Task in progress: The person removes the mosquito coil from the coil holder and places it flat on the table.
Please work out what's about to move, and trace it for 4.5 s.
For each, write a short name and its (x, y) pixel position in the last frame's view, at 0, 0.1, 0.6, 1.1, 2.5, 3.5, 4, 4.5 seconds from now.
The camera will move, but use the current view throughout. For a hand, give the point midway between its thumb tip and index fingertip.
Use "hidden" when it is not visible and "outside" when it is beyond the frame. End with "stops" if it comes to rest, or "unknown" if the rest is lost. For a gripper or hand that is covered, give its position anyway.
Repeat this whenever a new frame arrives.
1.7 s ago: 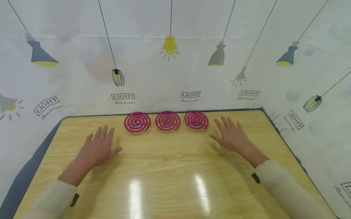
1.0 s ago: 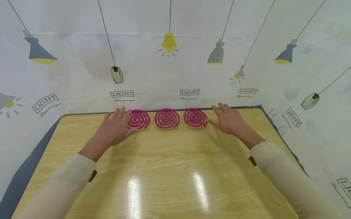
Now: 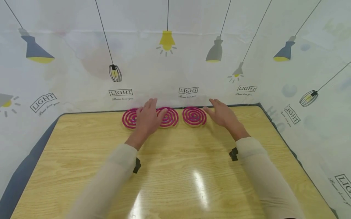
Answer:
magenta spiral mosquito coil: (194, 116) (194, 116) (194, 116) (194, 116) (194, 116) (194, 114) (195, 113) (206, 112)
left hand: (162, 104) (165, 104) (173, 104) (180, 110) (179, 113) (180, 113) (182, 113) (192, 111)
right hand: (206, 103) (206, 102) (207, 100) (209, 103) (208, 105) (206, 104) (209, 104) (217, 103)

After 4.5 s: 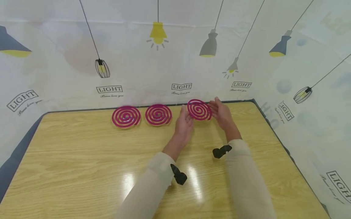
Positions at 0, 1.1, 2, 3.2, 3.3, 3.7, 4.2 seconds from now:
magenta spiral mosquito coil: (200, 109) (217, 117) (217, 119) stops
left hand: (186, 109) (203, 116) (205, 117) (204, 118) (204, 118) (199, 115) (192, 112)
right hand: (212, 100) (229, 105) (228, 107) (229, 107) (230, 106) (228, 106) (220, 103)

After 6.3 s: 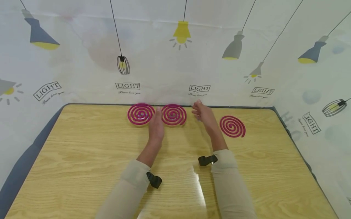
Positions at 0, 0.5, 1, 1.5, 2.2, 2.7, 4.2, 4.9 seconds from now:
magenta spiral mosquito coil: (174, 114) (174, 114) (174, 114) (174, 114) (175, 114) (175, 120) (175, 131) (174, 133)
right hand: (195, 102) (191, 105) (188, 106) (187, 105) (189, 106) (190, 112) (189, 122) (190, 123)

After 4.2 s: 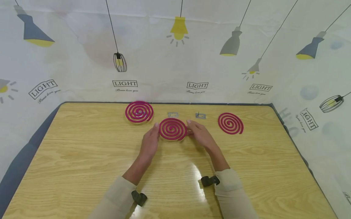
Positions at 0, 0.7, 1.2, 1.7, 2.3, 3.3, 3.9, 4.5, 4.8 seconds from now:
left hand: (159, 124) (158, 123) (157, 122) (152, 115) (138, 111) (120, 107) (120, 106) stops
right hand: (187, 120) (188, 121) (189, 116) (184, 107) (176, 103) (163, 100) (157, 102) (155, 104) (154, 104)

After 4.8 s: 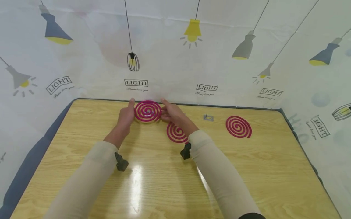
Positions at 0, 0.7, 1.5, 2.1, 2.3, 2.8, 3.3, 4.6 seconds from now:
magenta spiral mosquito coil: (148, 111) (148, 109) (136, 108) (127, 110) (125, 111) (123, 114) (123, 116) (122, 118)
left hand: (133, 104) (135, 103) (124, 100) (114, 101) (113, 102) (111, 104) (110, 105) (109, 99)
right hand: (163, 104) (164, 102) (154, 102) (144, 104) (142, 106) (138, 110) (137, 113) (151, 103)

